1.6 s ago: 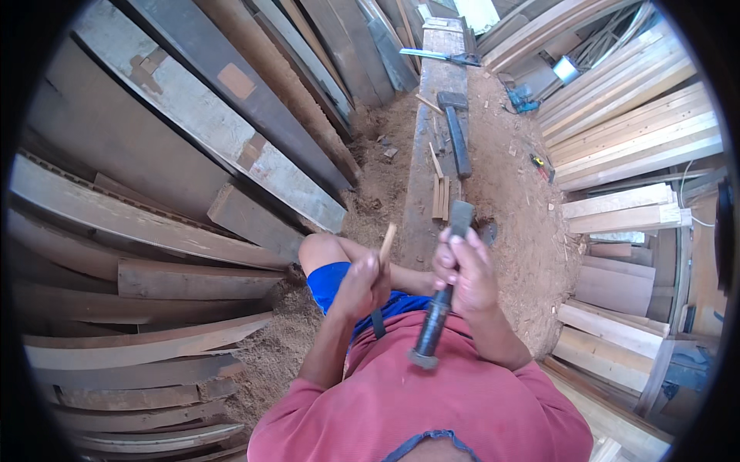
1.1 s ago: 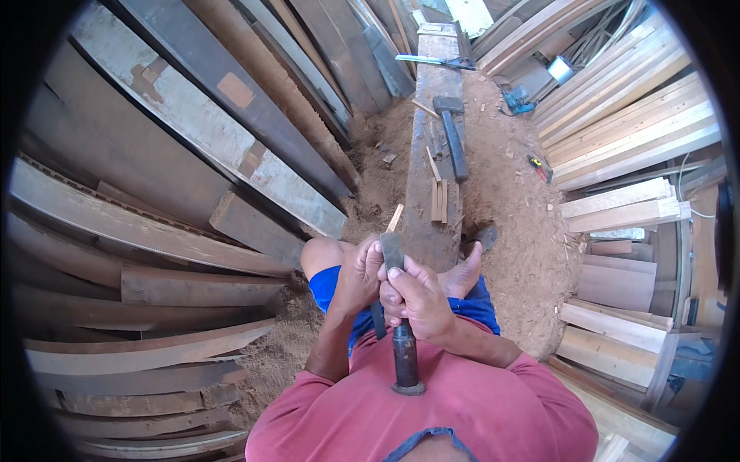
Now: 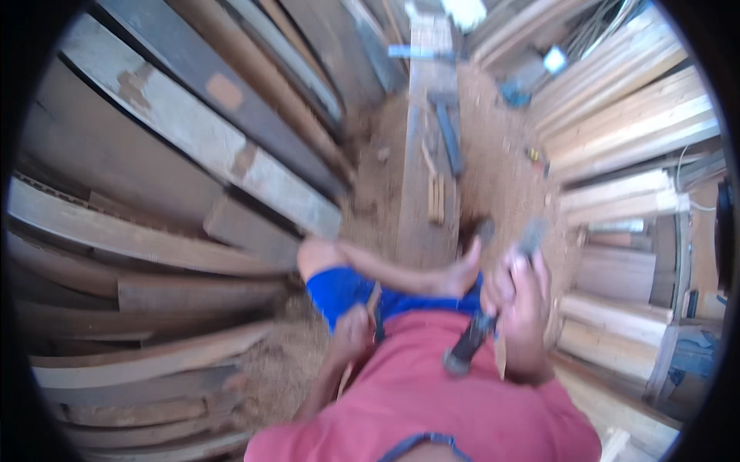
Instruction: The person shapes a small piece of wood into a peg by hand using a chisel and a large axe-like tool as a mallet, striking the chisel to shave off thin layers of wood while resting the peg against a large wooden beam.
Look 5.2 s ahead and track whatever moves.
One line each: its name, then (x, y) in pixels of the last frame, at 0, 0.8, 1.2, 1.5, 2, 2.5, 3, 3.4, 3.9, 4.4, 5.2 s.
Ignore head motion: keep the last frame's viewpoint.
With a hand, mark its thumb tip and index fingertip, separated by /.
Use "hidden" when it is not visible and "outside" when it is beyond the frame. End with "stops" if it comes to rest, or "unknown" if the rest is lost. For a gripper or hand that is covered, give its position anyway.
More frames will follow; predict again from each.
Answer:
wide chisel with dark handle: (495, 300) (433, 259) (399, 315) (459, 300) (407, 320) (440, 259) (442, 255) (397, 303) (404, 313) (395, 291) (412, 302)
thin wooden peg: (372, 303) (400, 240) (391, 228) (371, 272) (390, 244) (402, 249) (404, 251) (395, 208) (396, 226) (370, 209) (371, 242)
left hand: (367, 309)/(376, 320) (388, 251)/(404, 264) (374, 250)/(388, 251) (363, 276)/(373, 295) (374, 258)/(392, 279) (398, 260)/(401, 256) (389, 249)/(404, 271) (378, 221)/(395, 233) (379, 254)/(383, 266) (359, 221)/(376, 232) (357, 249)/(375, 265)
right hand: (518, 247)/(506, 260) (432, 216)/(422, 214) (389, 266)/(379, 272) (475, 244)/(464, 249) (400, 272)/(391, 280) (419, 226)/(423, 224) (422, 219)/(422, 220) (392, 249)/(384, 252) (398, 267)/(389, 273) (393, 234)/(383, 236) (408, 259)/(396, 260)

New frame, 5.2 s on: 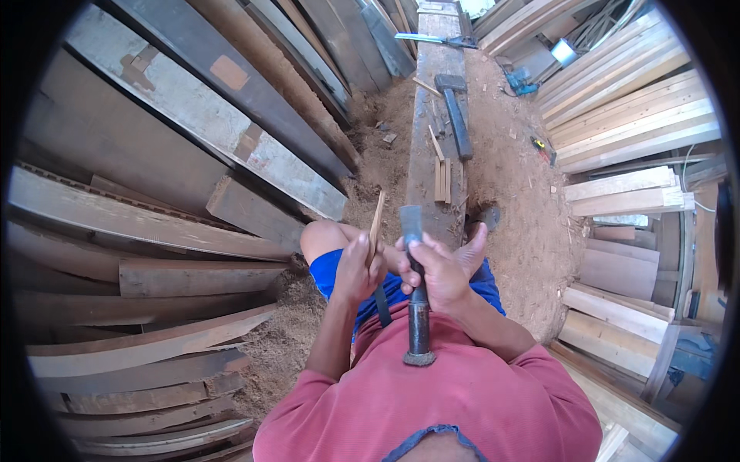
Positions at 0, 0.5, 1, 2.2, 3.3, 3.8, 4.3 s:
wide chisel with dark handle: (417, 286) (395, 301) (405, 301) (395, 290) (419, 271) (404, 298) (412, 277)
thin wooden peg: (376, 225) (393, 195) (397, 203) (390, 179) (381, 195) (396, 197) (384, 196)
left hand: (361, 233)/(380, 249) (371, 209)/(383, 224) (379, 233)/(389, 246) (367, 196)/(385, 213) (367, 216)/(385, 232) (376, 217)/(394, 230) (367, 209)/(386, 222)
right hand: (414, 242)/(401, 243) (383, 257)/(376, 268) (398, 258)/(390, 271) (386, 238)/(376, 245) (424, 215)/(412, 224) (396, 251)/(387, 263) (411, 223)/(401, 232)

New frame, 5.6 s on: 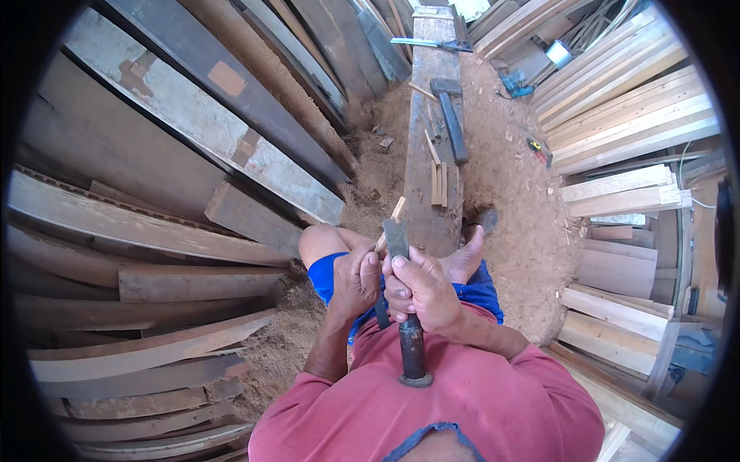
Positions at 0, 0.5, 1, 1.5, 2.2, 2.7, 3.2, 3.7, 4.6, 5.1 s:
wide chisel with dark handle: (407, 305) (456, 268) (448, 242) (413, 274) (430, 280) (397, 306) (406, 304) (439, 258) (402, 305) (416, 274)
thin wooden peg: (390, 224) (382, 259) (408, 243) (389, 202) (373, 237) (385, 201) (399, 203) (399, 244) (390, 215) (387, 220)
left hand: (376, 252)/(383, 253) (373, 274)/(383, 284) (388, 250)/(409, 263) (375, 216)/(389, 231) (361, 249)/(376, 264) (365, 226)/(381, 235) (377, 231)/(398, 237) (373, 254)/(392, 276) (372, 234)/(384, 251) (369, 228)/(388, 239)
right hand: (398, 258)/(390, 270) (461, 221)/(452, 230) (427, 213)/(428, 214) (416, 220)/(405, 222) (438, 223)/(423, 231) (382, 257)/(373, 269) (399, 255)/(388, 268) (435, 217)/(424, 221) (392, 249)/(382, 258) (421, 220)/(411, 220)

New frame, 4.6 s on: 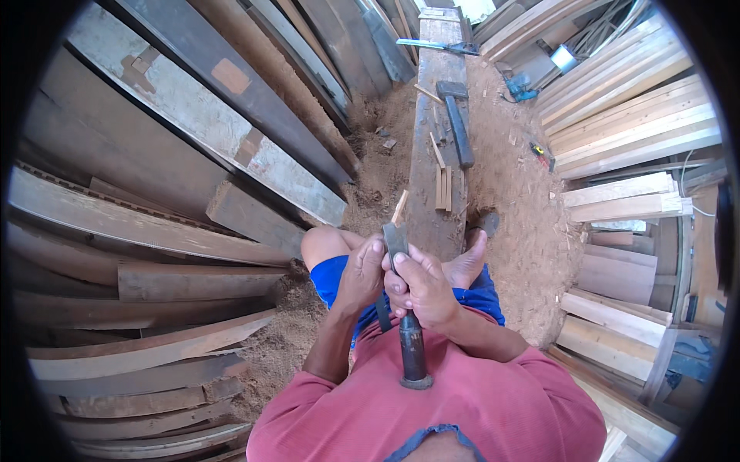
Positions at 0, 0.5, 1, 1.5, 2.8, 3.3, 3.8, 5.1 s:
wide chisel with dark handle: (407, 307) (421, 276) (411, 305) (438, 262) (458, 254) (444, 253) (408, 299) (408, 302)
thin wooden peg: (395, 215) (392, 220) (399, 221) (399, 226) (417, 242) (406, 225) (398, 214) (399, 211)
left hand: (377, 233)/(389, 251) (373, 227)/(393, 239) (381, 245)/(391, 255) (389, 239)/(402, 248) (412, 255)/(411, 248) (399, 228)/(411, 235) (387, 231)/(401, 229) (381, 240)/(394, 244)
right hand: (398, 250)/(387, 259) (428, 220)/(417, 221) (404, 256)/(395, 262) (448, 208)/(436, 203) (441, 220)/(443, 224) (456, 208)/(446, 199) (399, 252)/(390, 256) (404, 256)/(395, 263)

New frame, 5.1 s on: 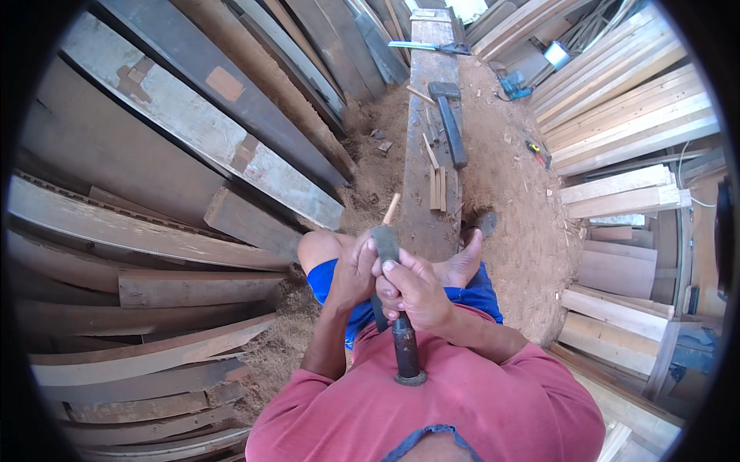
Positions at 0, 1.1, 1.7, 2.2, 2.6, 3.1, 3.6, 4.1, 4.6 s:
wide chisel with dark handle: (399, 306) (427, 284) (487, 294) (446, 251) (444, 245) (398, 302) (432, 296) (398, 297) (463, 279)
thin wooden peg: (388, 216) (378, 251) (388, 299) (399, 248) (407, 244) (398, 209) (404, 261) (396, 203) (361, 268)
left hand: (372, 245)/(386, 249) (368, 260)/(379, 275) (378, 305)/(381, 311) (396, 258)/(398, 260) (392, 252)/(408, 269) (377, 225)/(391, 233) (389, 268)/(390, 272) (375, 218)/(392, 230) (354, 273)/(367, 291)
right hand: (393, 260)/(385, 268) (430, 232)/(420, 238) (498, 246)/(487, 252) (422, 224)/(422, 225) (428, 215)/(422, 214) (388, 253)/(379, 259) (432, 252)/(420, 260) (390, 245)/(380, 253) (469, 229)/(457, 236)

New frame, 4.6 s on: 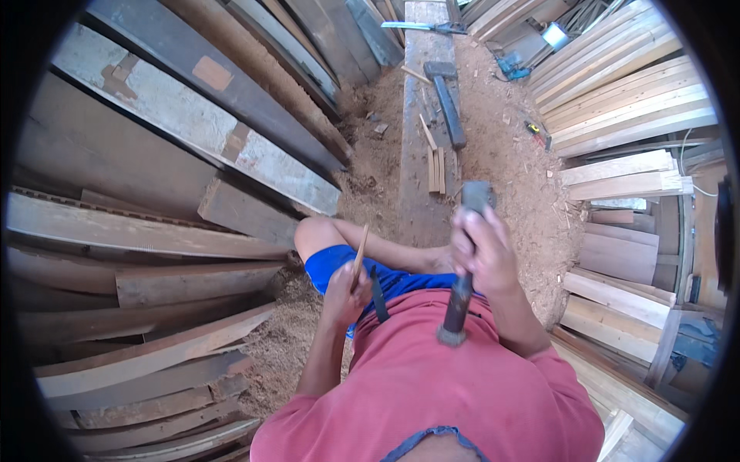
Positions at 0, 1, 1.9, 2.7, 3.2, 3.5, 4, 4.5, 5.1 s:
wide chisel with dark handle: (466, 267) (414, 288) (397, 298) (398, 283) (453, 282) (449, 244) (451, 238) (403, 288) (472, 279)
thin wooden peg: (360, 255) (398, 215) (388, 190) (378, 174) (388, 274) (412, 227) (419, 231) (400, 192) (391, 276)
left hand: (352, 261)/(366, 279) (372, 224)/(388, 238) (362, 210)/(376, 227) (359, 190)/(378, 206) (379, 271)/(385, 290) (394, 240)/(398, 247) (404, 237)/(417, 252) (380, 207)/(394, 216) (386, 271)/(391, 279)
right hand: (472, 214)/(459, 221) (397, 244)/(388, 251) (381, 246)/(372, 256) (392, 223)/(380, 229) (463, 233)/(446, 240) (439, 198)/(435, 201) (434, 202)/(434, 204) (393, 234)/(383, 239) (488, 226)/(471, 226)

